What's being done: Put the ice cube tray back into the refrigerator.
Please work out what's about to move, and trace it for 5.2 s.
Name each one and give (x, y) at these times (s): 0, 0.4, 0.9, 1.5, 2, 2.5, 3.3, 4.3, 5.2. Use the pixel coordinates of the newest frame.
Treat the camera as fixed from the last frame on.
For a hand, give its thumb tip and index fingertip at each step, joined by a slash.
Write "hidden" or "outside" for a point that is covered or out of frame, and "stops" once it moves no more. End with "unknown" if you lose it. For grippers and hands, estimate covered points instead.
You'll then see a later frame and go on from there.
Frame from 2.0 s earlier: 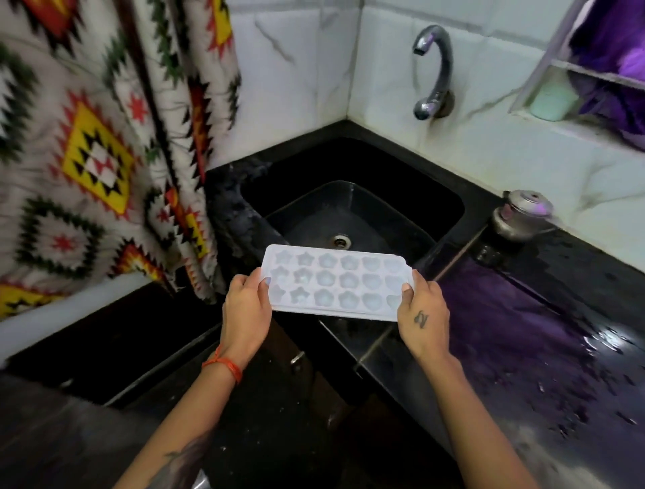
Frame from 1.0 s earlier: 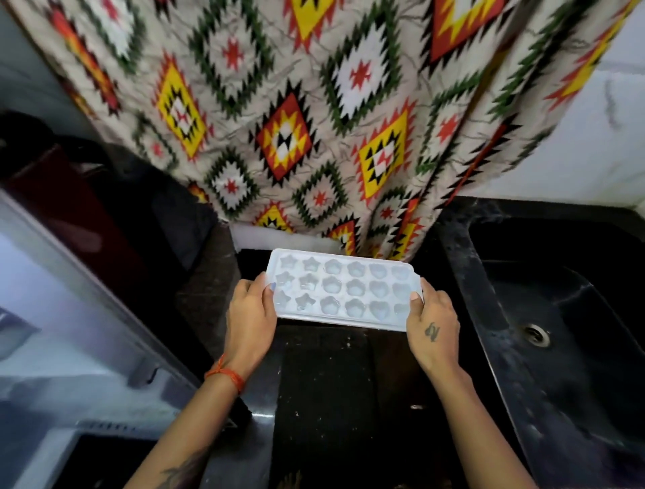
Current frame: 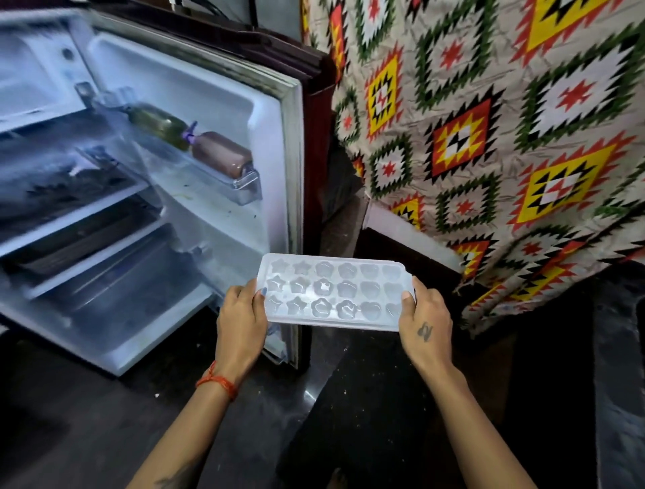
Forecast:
white ice cube tray: (335, 291) (250, 304) (154, 302) (99, 258) (70, 220) (37, 187) outside outside outside
left hand: (258, 288)/(259, 275) (164, 307)/(172, 291) (53, 323)/(68, 309) outside/(6, 282) outside outside outside outside outside
right hand: (408, 290)/(415, 272) (327, 298)/(337, 276) (229, 280)/(240, 268) (171, 227)/(181, 223) (140, 196)/(147, 192) (103, 168)/(114, 167) (60, 112)/(67, 121) (17, 83)/(26, 95) (3, 94)/(17, 84)

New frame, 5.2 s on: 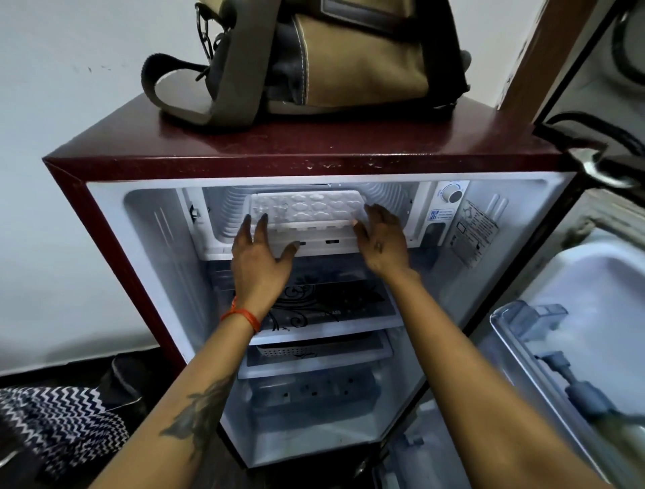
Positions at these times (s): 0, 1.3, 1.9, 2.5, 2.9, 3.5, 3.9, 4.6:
maroon refrigerator door: (559, 388) (559, 388) (559, 388) (559, 388) (559, 388) outside outside (437, 472)
left hand: (295, 240)/(262, 212) outside/(375, 457) unknown
right hand: (354, 220)/(367, 206) outside unknown

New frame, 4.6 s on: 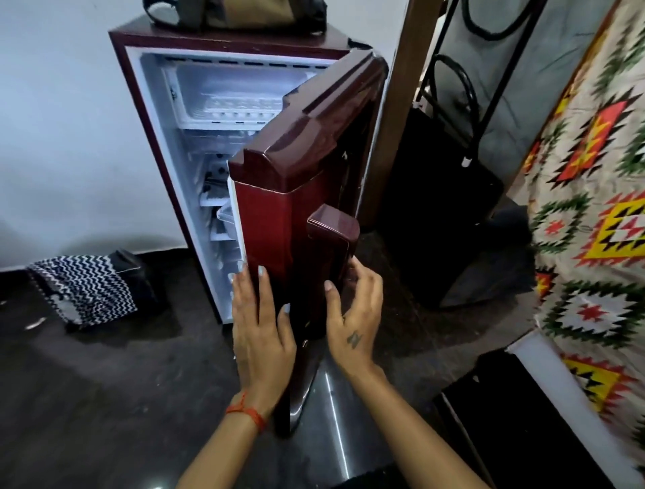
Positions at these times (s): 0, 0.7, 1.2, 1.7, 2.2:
maroon refrigerator door: (307, 227) (258, 203) (256, 185) (255, 171) (253, 163)
left hand: (284, 305)/(257, 265) (216, 249)/(172, 209) (198, 209)/(152, 176) (178, 179)/(138, 144) (174, 167)/(143, 131)
right hand: (332, 280)/(350, 255) (242, 221)/(243, 209) (209, 199)/(221, 172) (194, 180)/(205, 153) (190, 168)/(203, 143)

